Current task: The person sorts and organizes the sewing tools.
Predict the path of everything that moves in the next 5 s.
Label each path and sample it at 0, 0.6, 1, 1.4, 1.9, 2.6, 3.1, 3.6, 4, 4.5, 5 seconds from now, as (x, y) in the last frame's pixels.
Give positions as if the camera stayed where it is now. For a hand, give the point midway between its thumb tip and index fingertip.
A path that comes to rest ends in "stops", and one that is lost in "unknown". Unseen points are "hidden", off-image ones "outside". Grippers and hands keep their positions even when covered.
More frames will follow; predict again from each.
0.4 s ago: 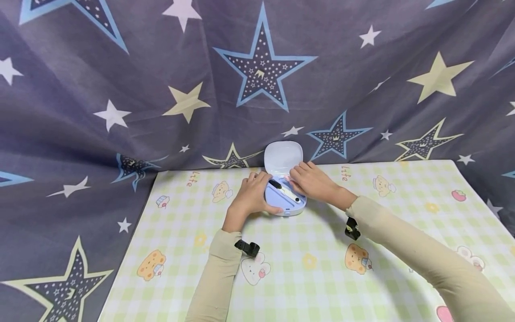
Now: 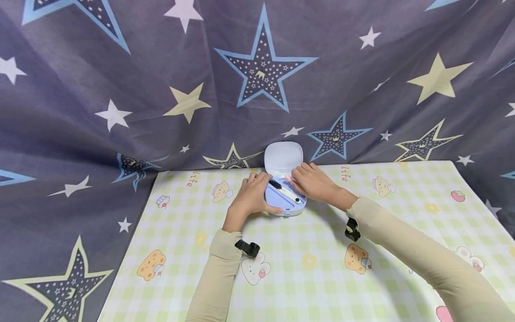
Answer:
right hand: (286, 180) (285, 181) (285, 182) (285, 182) (285, 183) (294, 184) (311, 187) (342, 197) (355, 209) stops

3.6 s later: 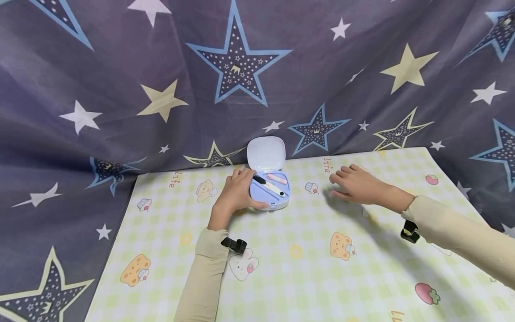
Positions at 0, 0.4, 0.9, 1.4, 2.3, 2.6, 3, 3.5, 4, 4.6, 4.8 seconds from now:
small yellow sewing tool: hidden (349, 198) (350, 199) (346, 197) (338, 195) (328, 186) (306, 179) (290, 174) (279, 175) (263, 181) (261, 182)
right hand: (325, 188) (338, 200) (340, 199) (338, 198) (332, 195) (321, 189) (300, 181) (283, 176) (271, 177) (257, 183) (255, 184)

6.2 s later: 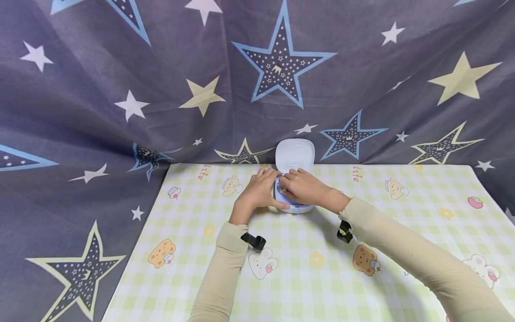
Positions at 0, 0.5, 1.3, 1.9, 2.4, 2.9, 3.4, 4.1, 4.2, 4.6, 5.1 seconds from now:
small white sewing tool: hidden hidden hidden hidden (398, 227) hidden hidden hidden hidden hidden (361, 205)
right hand: (277, 189) (275, 190) (290, 183) (354, 193) (385, 213) (382, 217) (387, 220) (383, 222) (383, 222) (378, 221) (356, 204)

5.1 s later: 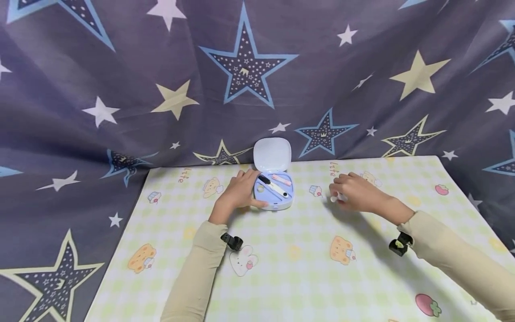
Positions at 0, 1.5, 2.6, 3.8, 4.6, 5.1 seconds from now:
small white sewing tool: (335, 199) (267, 191) (263, 192) (263, 194) stops
left hand: (259, 188) (259, 189) (258, 189) (258, 189) (258, 189) (249, 162)
right hand: (330, 198) (262, 191) (259, 193) (260, 195) (259, 195) (285, 150)

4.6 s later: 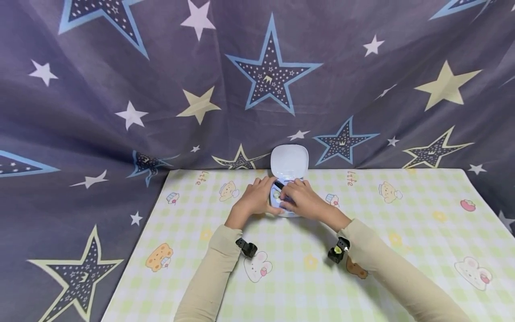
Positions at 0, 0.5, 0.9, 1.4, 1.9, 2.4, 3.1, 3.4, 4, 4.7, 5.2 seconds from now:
pale blue sewing case lid: (290, 161) (290, 161) (290, 161) (290, 161) (289, 162) (290, 164) (290, 168) (291, 170) (291, 174) (290, 185) (290, 189)
left hand: (274, 195) (267, 167) (258, 160) (260, 162) (261, 163) (264, 166) (268, 168) (268, 168) (272, 174) (270, 184) (270, 188)
right hand: (275, 201) (303, 156) (313, 152) (306, 159) (305, 160) (301, 161) (298, 165) (296, 168) (295, 175) (297, 185) (297, 188)

